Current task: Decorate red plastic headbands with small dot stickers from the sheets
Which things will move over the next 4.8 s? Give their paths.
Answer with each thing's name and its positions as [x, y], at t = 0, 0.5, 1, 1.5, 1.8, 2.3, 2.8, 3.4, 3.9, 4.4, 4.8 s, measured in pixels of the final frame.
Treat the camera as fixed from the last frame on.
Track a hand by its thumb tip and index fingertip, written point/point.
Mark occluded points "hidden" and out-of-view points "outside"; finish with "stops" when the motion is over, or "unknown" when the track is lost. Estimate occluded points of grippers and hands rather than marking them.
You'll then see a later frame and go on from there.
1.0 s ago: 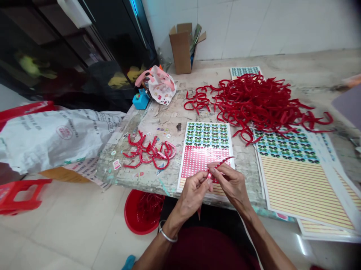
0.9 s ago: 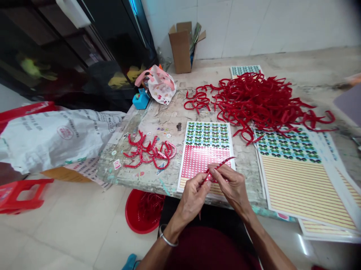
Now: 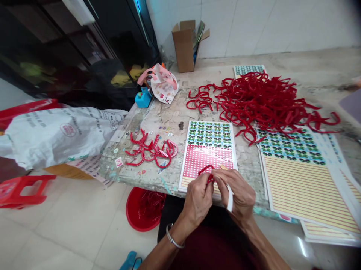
red plastic headband: [208, 170] [210, 173] [208, 170] [208, 172] [209, 175] [208, 178] [206, 179] [210, 176] [210, 172] [210, 166] [209, 173]
left hand: [212, 182]/[217, 181] [216, 183]/[221, 180] [212, 180]/[218, 184] [209, 185]/[214, 195] [209, 188]/[215, 188] [208, 187]/[213, 191] [210, 183]/[214, 185] [211, 184]/[216, 183] [208, 187]/[215, 188] [211, 186]/[217, 186] [210, 190]/[217, 192]
right hand: [218, 183]/[212, 175] [219, 175]/[213, 171] [213, 170]/[208, 167] [210, 175]/[206, 159] [206, 182]/[204, 165] [212, 172]/[204, 175] [215, 182]/[206, 170] [215, 173]/[207, 168] [211, 173]/[208, 159] [209, 179]/[213, 157] [211, 174]/[209, 164]

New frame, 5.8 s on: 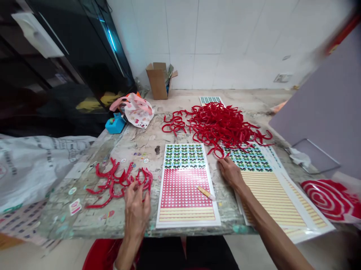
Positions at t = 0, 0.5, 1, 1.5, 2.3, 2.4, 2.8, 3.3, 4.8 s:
red plastic headband: [141, 177] [139, 187] hidden hidden hidden hidden hidden hidden hidden
red plastic headband: [215, 151] [220, 158] [181, 185] [180, 189] [184, 188] [184, 187] [175, 186] [160, 194] [159, 193]
red plastic headband: [226, 156] [222, 169] [227, 178] stops
left hand: [148, 192]/[147, 185] [178, 204]/[182, 201] [179, 194]/[187, 201] [190, 211]/[195, 207] [170, 208]/[174, 210] [170, 207]/[172, 212] [168, 205]/[168, 205] [159, 211]/[160, 212] [158, 209]/[161, 208]
right hand: [220, 163]/[218, 161] [231, 162]/[229, 161] [190, 198]/[189, 196] [190, 194]/[187, 189] [194, 186]/[191, 181] [193, 186]/[190, 180] [196, 184]/[191, 176] [201, 192]/[202, 193] [168, 204]/[169, 205]

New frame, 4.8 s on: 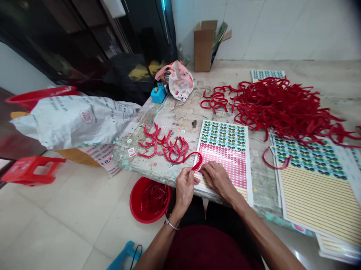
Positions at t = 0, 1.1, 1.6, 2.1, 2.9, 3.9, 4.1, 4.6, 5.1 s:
red plastic headband: [197, 158] [196, 157] [202, 157] [221, 146] [221, 141] [219, 155] [220, 158] stops
small yellow craft knife: hidden [221, 165] [225, 167] [231, 169] hidden [239, 171] [239, 171] hidden hidden
red polka-dot sticker strip: hidden [209, 166] [212, 168] [216, 171] [223, 161] [233, 158] [232, 153] [231, 156] [232, 157]
left hand: [194, 171]/[195, 171] [193, 171]/[195, 171] [199, 170]/[200, 172] [214, 166]/[216, 166] [217, 161]/[218, 162] [217, 171]/[219, 171] [218, 172]/[220, 172] [220, 172]/[222, 171] [221, 173]/[224, 174]
right hand: [203, 171]/[202, 172] [217, 163]/[219, 165] unknown

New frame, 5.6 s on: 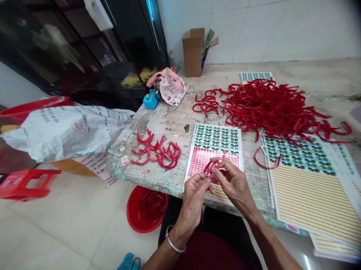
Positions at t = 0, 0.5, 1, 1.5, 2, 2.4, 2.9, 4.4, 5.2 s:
red plastic headband: [210, 164] [211, 165] [211, 165] [211, 167] [213, 169] [214, 169] [213, 169] [218, 176] [219, 174]
red polka-dot sticker strip: [219, 161] [220, 162] [220, 162] [221, 167] [229, 159] [227, 164] [227, 164] [232, 175] [233, 169]
left hand: [210, 178]/[213, 178] [212, 178]/[215, 177] [212, 178]/[215, 178] [211, 176]/[214, 183] [213, 179]/[215, 186] [213, 180]/[215, 186] [214, 180]/[215, 184] [223, 182]/[226, 181] [220, 182]/[226, 183]
right hand: [214, 170]/[215, 173] [214, 171]/[215, 174] [214, 172]/[217, 175] [216, 173]/[213, 175] [222, 167]/[218, 165] [224, 168]/[220, 167] [224, 167]/[220, 164] [228, 181]/[224, 178] [224, 173]/[220, 171]

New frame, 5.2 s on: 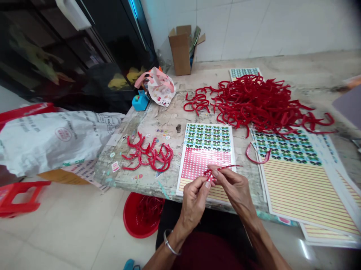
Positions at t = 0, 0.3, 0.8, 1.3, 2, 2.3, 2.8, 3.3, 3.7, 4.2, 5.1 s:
red plastic headband: [210, 175] [211, 178] [210, 178] [212, 176] [211, 178] [212, 177] [215, 181] [214, 184] [213, 184] [214, 182] [215, 175]
red polka-dot sticker strip: [223, 169] [223, 173] [220, 173] [223, 171] [227, 179] [228, 172] [224, 176] [229, 187] [229, 188] [228, 185] hidden
left hand: [210, 184]/[217, 184] [215, 186]/[218, 190] [214, 186]/[216, 190] [210, 183]/[215, 192] [211, 185]/[216, 183] [211, 186]/[216, 191] [213, 187]/[218, 191] [218, 189]/[222, 190] [216, 188]/[221, 190] [218, 188]/[222, 187] [216, 194]/[222, 189]
right hand: [214, 174]/[211, 171] [220, 177]/[216, 174] [219, 175]/[214, 172] [218, 175]/[214, 172] [224, 179]/[220, 174] [221, 175]/[218, 172] [219, 179]/[215, 177] [222, 184]/[215, 179] [222, 185]/[215, 180] [222, 182]/[216, 178] [216, 187]/[215, 164]

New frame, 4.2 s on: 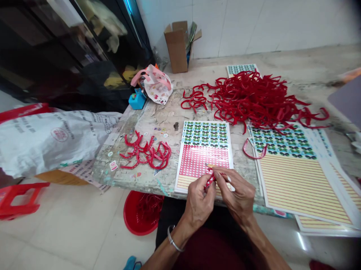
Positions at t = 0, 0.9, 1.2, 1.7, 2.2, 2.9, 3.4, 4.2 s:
red plastic headband: [210, 178] [212, 170] [213, 170] [212, 173] [212, 176] [164, 150] [162, 161] hidden
red plastic headband: [253, 157] [253, 157] [253, 157] [253, 157] [253, 157] [252, 153] [253, 150] [213, 159]
left hand: [215, 183]/[219, 183] [212, 189]/[219, 184] [212, 188]/[216, 193] [211, 189]/[219, 187] [210, 188]/[215, 195] [168, 163]/[169, 162] [189, 168]/[192, 164] [198, 173]/[201, 173]
right hand: [219, 177]/[213, 173] [212, 183]/[212, 160] [211, 184]/[214, 158] [212, 181]/[212, 164] [215, 176]/[213, 163] [244, 158]/[242, 152] [255, 151]/[251, 152] [220, 156]/[216, 158]

